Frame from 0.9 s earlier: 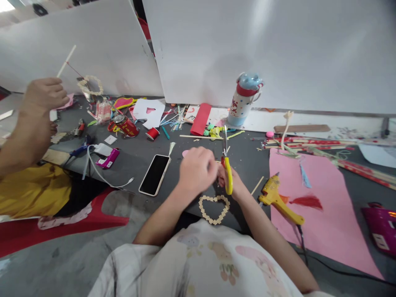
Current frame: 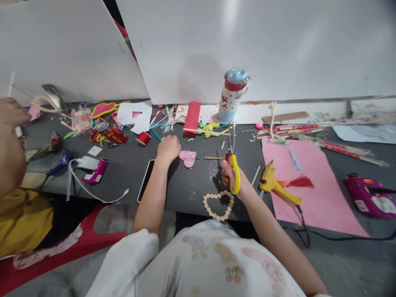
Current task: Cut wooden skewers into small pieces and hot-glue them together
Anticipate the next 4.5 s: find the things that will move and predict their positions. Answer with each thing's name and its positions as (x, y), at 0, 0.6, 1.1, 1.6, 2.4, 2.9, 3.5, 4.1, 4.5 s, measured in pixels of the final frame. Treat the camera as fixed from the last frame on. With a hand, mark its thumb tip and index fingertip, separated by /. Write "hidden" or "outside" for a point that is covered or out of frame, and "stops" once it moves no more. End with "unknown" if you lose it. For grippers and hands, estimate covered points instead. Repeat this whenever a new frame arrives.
wooden heart ornament hanging from a stick: (75, 91) (75, 91) (75, 91) (75, 91) (127, 144) (129, 142) (126, 141) (124, 115) (160, 126)
left hand: (176, 143)/(178, 143) (182, 149)/(182, 149) (184, 149)/(183, 149) (183, 149)/(182, 151) (112, 136)/(111, 130) (120, 148)/(121, 145) (118, 138)/(118, 138) (98, 95)/(103, 94) (139, 105)/(142, 105)

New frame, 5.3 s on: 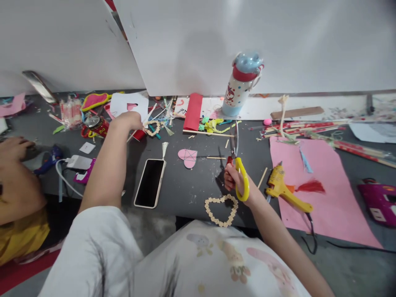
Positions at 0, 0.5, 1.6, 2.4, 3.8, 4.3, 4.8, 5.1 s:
yellow and red handled scissors: (238, 162) (236, 162) (228, 167) (236, 172) hidden (235, 160) (235, 163) (235, 164)
plain wooden skewer: (210, 134) (208, 134) (198, 148) (210, 155) hidden (208, 146) (213, 146) (216, 147)
right hand: (226, 163)/(231, 173) (225, 164)/(229, 175) (220, 175)/(226, 179) (227, 180)/(235, 179) unknown

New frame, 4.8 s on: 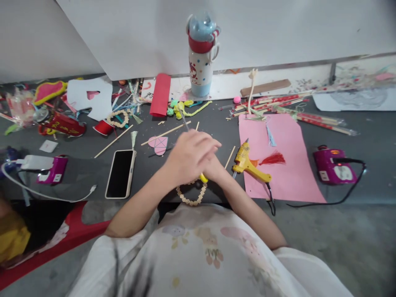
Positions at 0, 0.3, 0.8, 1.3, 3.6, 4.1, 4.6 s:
yellow and red handled scissors: (198, 144) (198, 146) (200, 156) (203, 161) hidden (196, 141) (200, 156)
plain wooden skewer: (170, 130) (171, 130) (169, 139) (170, 146) hidden hidden (161, 134)
left hand: (212, 149)/(217, 145) (171, 133)/(175, 126) (174, 143)/(176, 138) (171, 151)/(176, 146) unknown

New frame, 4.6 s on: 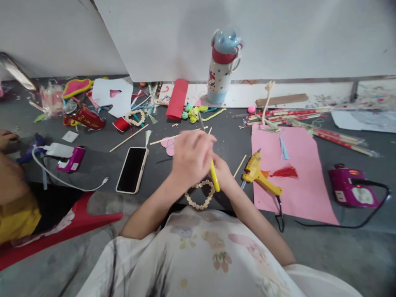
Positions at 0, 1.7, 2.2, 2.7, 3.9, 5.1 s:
yellow and red handled scissors: (211, 161) (212, 146) (213, 147) (218, 150) (220, 151) (219, 162)
plain wooden skewer: (176, 136) hidden hidden (187, 132) (188, 130) (189, 144)
left hand: (211, 146)/(215, 140) (250, 174)/(245, 170) (248, 172)/(241, 171) (218, 143)/(220, 139) (196, 129)/(200, 129) (203, 140)/(204, 142)

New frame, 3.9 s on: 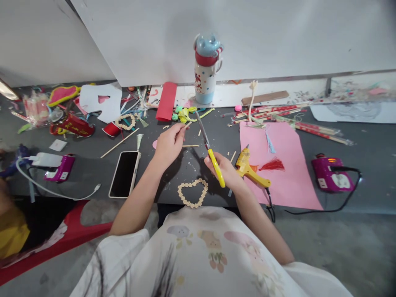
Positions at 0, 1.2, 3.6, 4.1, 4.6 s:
yellow and red handled scissors: (210, 150) (209, 161) (202, 147) (204, 147) (210, 160)
plain wooden skewer: (178, 132) (179, 144) hidden hidden (178, 137)
left hand: (185, 130)/(189, 130) (191, 140)/(193, 143) (237, 169)/(228, 169) (236, 170)/(227, 171) (215, 153)/(218, 148)
right hand: (201, 163)/(208, 164) (201, 174)/(209, 167) unknown

